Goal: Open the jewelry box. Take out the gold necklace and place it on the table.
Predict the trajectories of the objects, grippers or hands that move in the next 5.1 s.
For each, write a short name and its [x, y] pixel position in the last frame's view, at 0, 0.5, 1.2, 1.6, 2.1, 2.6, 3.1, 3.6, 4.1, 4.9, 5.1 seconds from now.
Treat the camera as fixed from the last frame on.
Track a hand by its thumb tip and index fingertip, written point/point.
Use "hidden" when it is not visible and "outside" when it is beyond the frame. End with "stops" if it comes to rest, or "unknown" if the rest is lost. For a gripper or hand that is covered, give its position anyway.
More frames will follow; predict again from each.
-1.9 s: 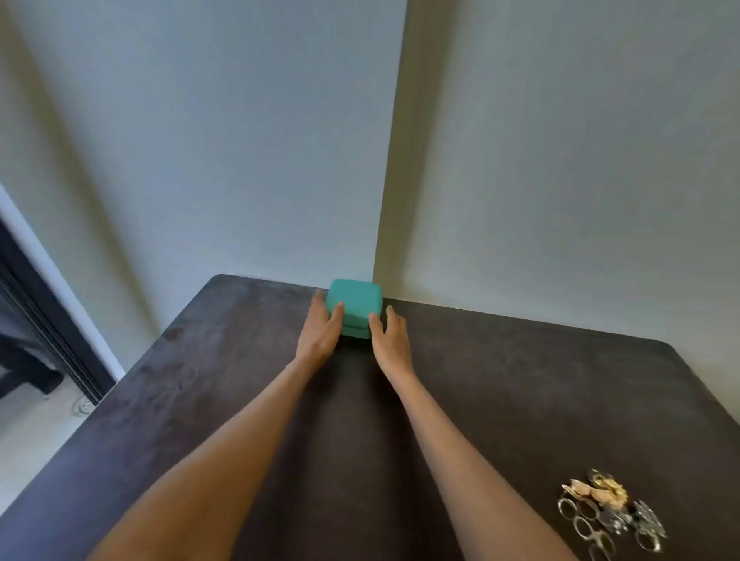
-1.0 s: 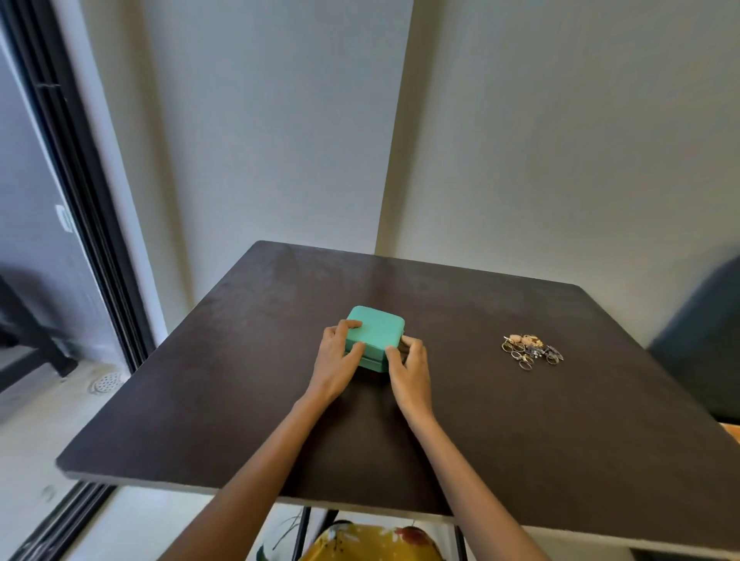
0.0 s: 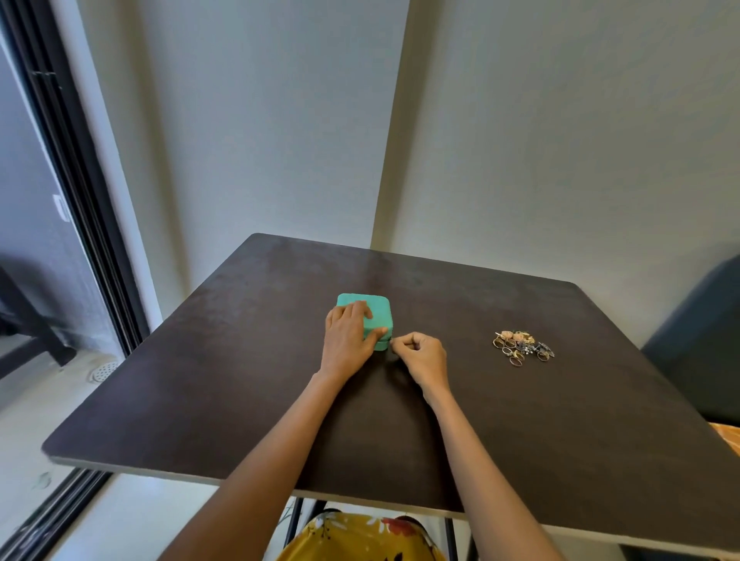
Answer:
teal jewelry box: [367, 319] [365, 321] [363, 320] [358, 319] [360, 317] [354, 328] [348, 327] [346, 329] [341, 332] stops
left hand: [381, 326]/[369, 315] [355, 348]/[355, 334] [349, 340]/[349, 339] [318, 309]/[318, 310] [328, 295]/[327, 280] [345, 344]/[329, 300] [318, 289]/[328, 305] [321, 305]/[320, 299] [321, 325]/[315, 300] [338, 322]/[340, 317] [341, 324]/[342, 321]
right hand: [392, 343]/[388, 346] [364, 335]/[368, 352] [367, 320]/[389, 314] [367, 316]/[379, 306] [365, 316]/[380, 309] [356, 346]/[377, 312] [362, 351]/[369, 319] [364, 348]/[368, 323] [359, 344]/[361, 322] [352, 326]/[347, 323] [351, 328]/[348, 325]

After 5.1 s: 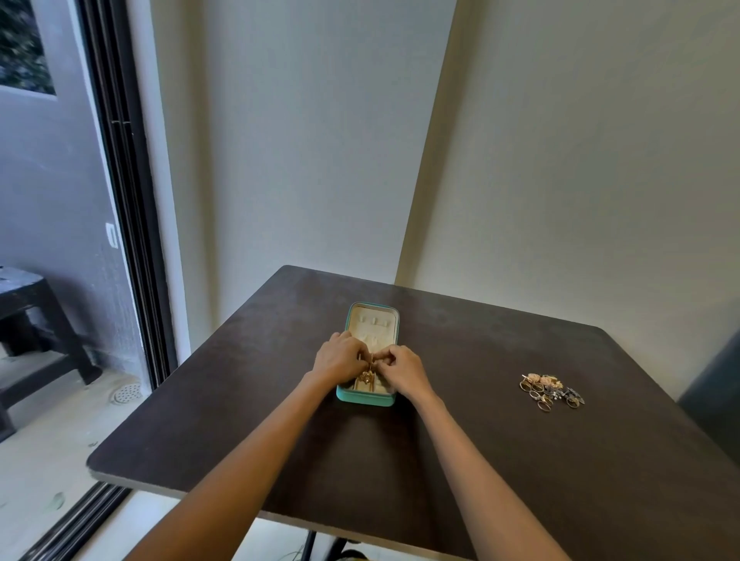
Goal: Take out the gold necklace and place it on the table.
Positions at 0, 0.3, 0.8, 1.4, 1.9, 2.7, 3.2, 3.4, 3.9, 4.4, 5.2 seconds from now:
gold necklace: [368, 374] [369, 372] [367, 364] [367, 352] [386, 345] [407, 359] [411, 369] [411, 352] [424, 313] [441, 322] [449, 331]
left hand: [368, 357]/[368, 354] [368, 349]/[368, 351] [377, 324]/[379, 325] [379, 288]/[383, 298] [380, 300]/[380, 314] [368, 363]/[384, 362] [374, 362]/[376, 360] [379, 366]/[383, 357] [390, 311]/[396, 310] [443, 275]/[445, 269] [422, 291]/[433, 289]
right hand: [377, 362]/[374, 359] [380, 353]/[375, 360] [379, 356]/[371, 350] [390, 333]/[386, 330] [412, 302]/[402, 304] [412, 297]/[394, 295] [419, 291]/[398, 299] [410, 282]/[399, 285] [432, 233]/[423, 225] [463, 258]/[457, 252] [472, 327]/[464, 319]

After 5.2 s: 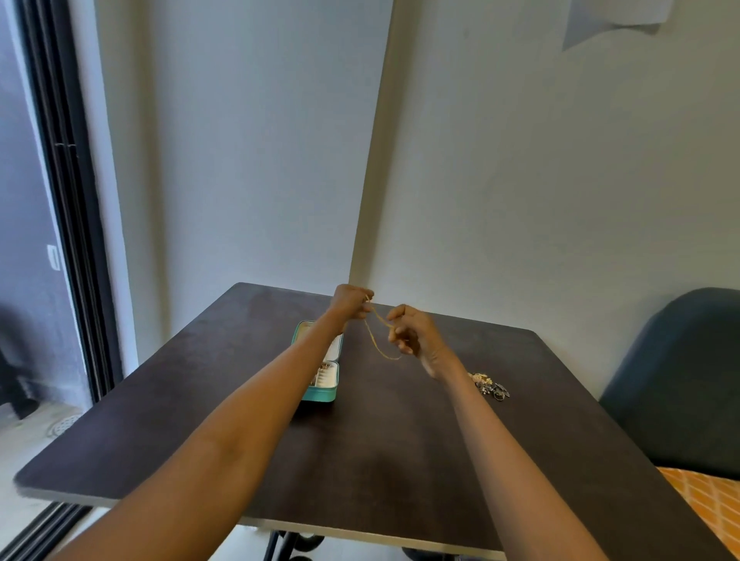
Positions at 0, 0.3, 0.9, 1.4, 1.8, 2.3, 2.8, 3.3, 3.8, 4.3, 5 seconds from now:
gold necklace: [380, 335] [388, 322] [384, 321] [401, 353] [417, 384] [392, 391] [393, 383] [396, 376] [411, 371] stops
left hand: [360, 301]/[370, 299] [383, 277]/[389, 278] [397, 288]/[410, 282] [411, 292]/[421, 290] [414, 317]/[412, 320] [405, 345]/[400, 351] [397, 344]/[393, 337] [399, 347]/[401, 347] [402, 339]/[403, 337] stops
right hand: [396, 330]/[389, 323] [395, 367]/[384, 367] [408, 331]/[402, 319] [417, 305]/[410, 307] [425, 315]/[416, 318] [412, 341]/[405, 348] [404, 344]/[403, 345] [405, 385]/[400, 390] [411, 385]/[412, 401] [414, 388]/[411, 402] [419, 394]/[412, 400]

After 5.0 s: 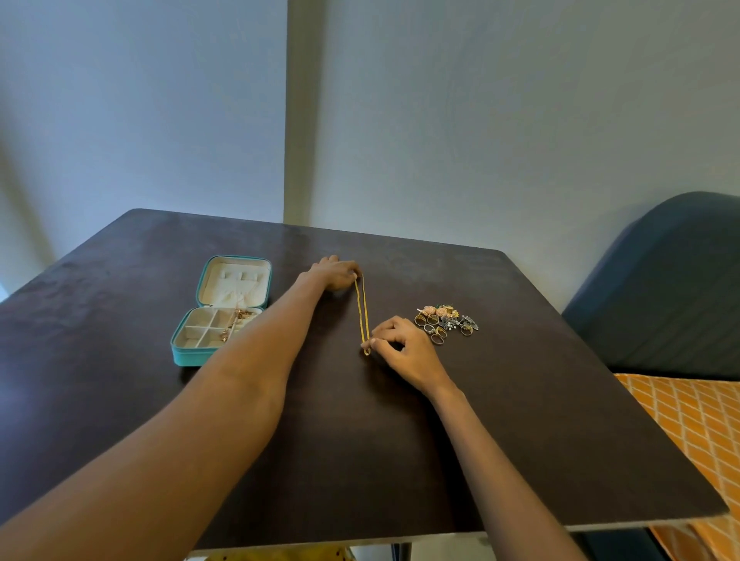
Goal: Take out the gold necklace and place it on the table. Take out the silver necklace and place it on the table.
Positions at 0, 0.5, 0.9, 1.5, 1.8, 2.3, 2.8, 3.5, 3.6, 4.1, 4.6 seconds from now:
gold necklace: [363, 312] [363, 313] [361, 312] [363, 314] [348, 315] stops
thin silver necklace: hidden hidden hidden hidden hidden [236, 324] [233, 328] [214, 325] [212, 319] [211, 318] [223, 313]
left hand: [352, 273]/[357, 273] [355, 276]/[359, 272] [355, 278]/[359, 272] [357, 277]/[361, 273] [357, 273]/[359, 266] [254, 276]/[262, 272] [228, 309]/[245, 295] [212, 311]/[223, 298] [212, 311]/[223, 297] [210, 307]/[217, 301] [208, 308]/[217, 305]
right hand: [369, 340]/[362, 347] [369, 345]/[360, 350] [370, 358]/[358, 343] [371, 356]/[359, 341] [381, 332]/[366, 324] [276, 295]/[271, 291] [245, 313]/[245, 307] [228, 297]/[226, 300] [228, 294]/[224, 297] [239, 290]/[233, 289] [252, 248]/[241, 265]

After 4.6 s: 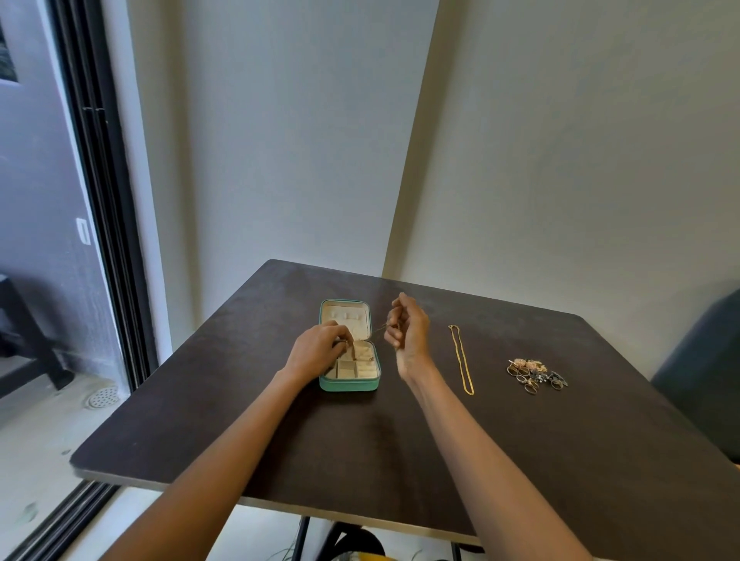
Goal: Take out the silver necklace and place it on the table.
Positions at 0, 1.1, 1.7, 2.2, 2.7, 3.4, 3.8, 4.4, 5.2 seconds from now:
thin silver necklace: [368, 345] [373, 362] [395, 362] [390, 340] [391, 344] [397, 344] [394, 342] [392, 332] [399, 344]
left hand: [348, 340]/[351, 339] [357, 347]/[366, 341] [367, 356]/[371, 352] [356, 344]/[357, 346] [376, 344]/[383, 331] [381, 332]/[381, 332] [379, 314]/[380, 316] [367, 309]/[374, 313] [391, 340]/[392, 328]
right hand: [397, 298]/[391, 309] [387, 363]/[379, 371] [423, 334]/[404, 316] [419, 317]/[410, 296] [409, 319]/[398, 299] [416, 324]/[402, 305] [415, 346]/[395, 340] [403, 329]/[396, 340] [412, 311]/[407, 324]

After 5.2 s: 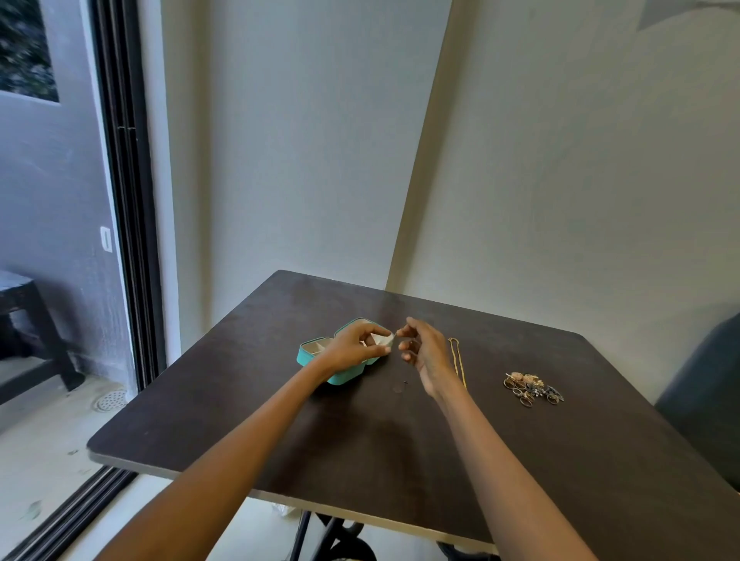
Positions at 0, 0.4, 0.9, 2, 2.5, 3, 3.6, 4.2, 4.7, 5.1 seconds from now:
thin silver necklace: [394, 350] [397, 350] [390, 359] [401, 345] [405, 358] [405, 364] [405, 361] [415, 368] [412, 364] [411, 377]
left hand: [387, 347]/[389, 336] [386, 340]/[386, 344] [386, 321]/[391, 322] [383, 335]/[389, 337] [397, 359]/[400, 354] [403, 355]/[398, 359] [396, 355]/[393, 364] [408, 375]/[403, 372] [403, 362]/[399, 348] [406, 373]/[403, 336]
right hand: [407, 320]/[402, 331] [413, 334]/[402, 341] [390, 349]/[394, 364] [431, 329]/[430, 337] [429, 329]/[424, 341] [425, 329]/[414, 326] [422, 339]/[412, 330] [428, 331]/[414, 325] [429, 348]/[419, 338] [421, 359]/[411, 351]

